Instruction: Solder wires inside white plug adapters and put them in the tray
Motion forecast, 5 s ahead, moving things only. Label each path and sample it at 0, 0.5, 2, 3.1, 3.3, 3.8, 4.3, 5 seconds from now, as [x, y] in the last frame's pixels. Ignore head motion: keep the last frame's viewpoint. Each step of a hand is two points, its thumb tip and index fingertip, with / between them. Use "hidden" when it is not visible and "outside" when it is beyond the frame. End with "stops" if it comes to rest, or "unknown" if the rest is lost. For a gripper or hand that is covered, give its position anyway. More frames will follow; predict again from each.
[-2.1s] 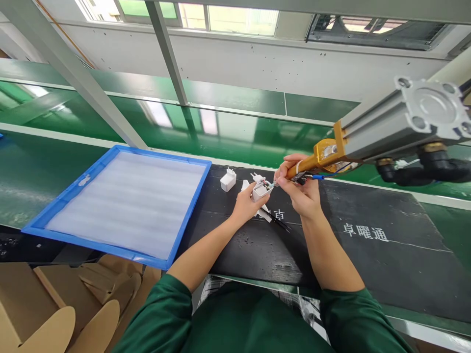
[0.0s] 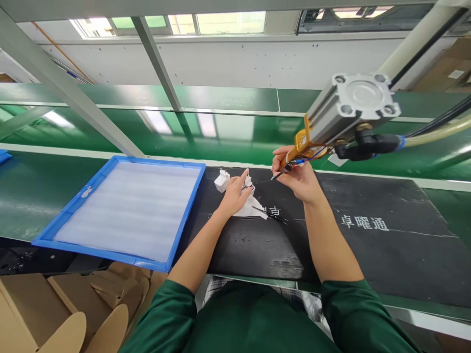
pneumatic dispensing tool with silver cylinder: [335, 120] [329, 119] [319, 129] [325, 135] [323, 133] [315, 128] [338, 126] [342, 124]
white plug adapter: [248, 184] [250, 188] [212, 175] [213, 181] stops
white plug adapter: hidden hidden hidden [258, 174] [260, 176] [255, 184] [258, 182] [260, 183]
left hand: [249, 188]/[251, 171] [254, 189]/[251, 183] [218, 176]/[204, 162] [257, 183]/[262, 163] [260, 183]/[268, 162] [258, 194]/[258, 182] [265, 189]/[261, 182] [267, 191]/[261, 185]
right hand: [274, 175]/[274, 156] [274, 175]/[273, 155] [286, 171]/[282, 160] [309, 167]/[302, 168] [301, 169]/[295, 168] [278, 182]/[273, 160] [264, 178]/[269, 151] [263, 184]/[267, 153]

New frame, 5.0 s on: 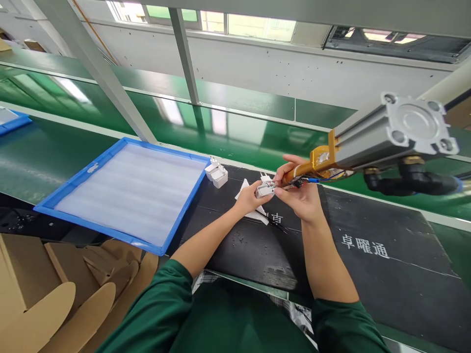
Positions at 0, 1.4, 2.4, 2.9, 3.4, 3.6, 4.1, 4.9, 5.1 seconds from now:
pneumatic dispensing tool with silver cylinder: [368, 142] [373, 132] [375, 131] [374, 131] [373, 132] [367, 132] [365, 134] [360, 135] [357, 135]
white plug adapter: [266, 187] [258, 186] [254, 181] [254, 184] [253, 183] [254, 183] [253, 183] [258, 184] [259, 184]
left hand: [272, 197]/[267, 190] [264, 188]/[255, 188] [260, 188]/[256, 180] [247, 180]/[249, 177] [247, 183]/[247, 185] [249, 181]/[245, 186] [254, 184]/[254, 180] [265, 186]/[259, 176] [263, 183]/[261, 175]
right hand: [275, 188]/[284, 158] [295, 178]/[303, 154] [300, 175]/[308, 151] [303, 175]/[311, 151] [304, 174]/[310, 150] [303, 175]/[310, 151] [304, 174]/[308, 150] [304, 174]/[305, 161] [304, 173]/[304, 168]

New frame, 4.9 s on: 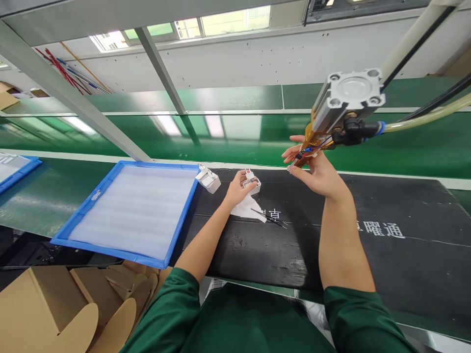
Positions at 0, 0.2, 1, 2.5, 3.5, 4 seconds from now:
pneumatic dispensing tool with silver cylinder: [335, 115] [333, 115] [319, 120] [316, 123] hidden hidden
white plug adapter: [212, 183] [212, 183] [212, 183] [208, 191] [149, 207] [151, 170]
white plug adapter: [205, 177] [205, 177] [205, 177] [198, 188] [138, 207] [141, 169]
white plug adapter: [251, 182] [252, 182] [254, 185] [218, 192] [154, 210] [158, 172]
left hand: [257, 183]/[251, 174] [256, 181]/[253, 173] [260, 186]/[258, 181] [207, 186]/[209, 170] [165, 210]/[143, 194] [163, 176]/[141, 164]
right hand: [286, 167]/[287, 153] [286, 166]/[287, 160] [286, 167]/[286, 151] [289, 169]/[287, 153] [236, 210]/[231, 198] [175, 219]/[171, 216]

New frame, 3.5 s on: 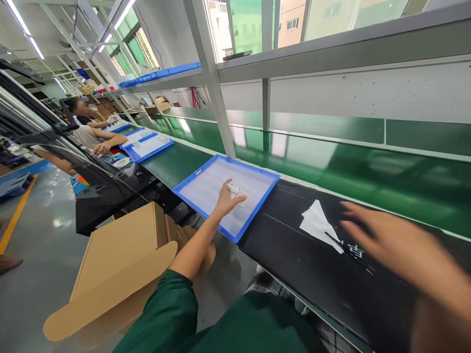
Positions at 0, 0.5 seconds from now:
white plug adapter: [234, 190] [238, 165]
white plug adapter: [230, 187] [232, 162]
white plug adapter: [238, 194] [242, 168]
left hand: [247, 197]/[233, 180] [245, 172]/[233, 158]
right hand: [320, 222]/[313, 209] [246, 208]/[242, 205]

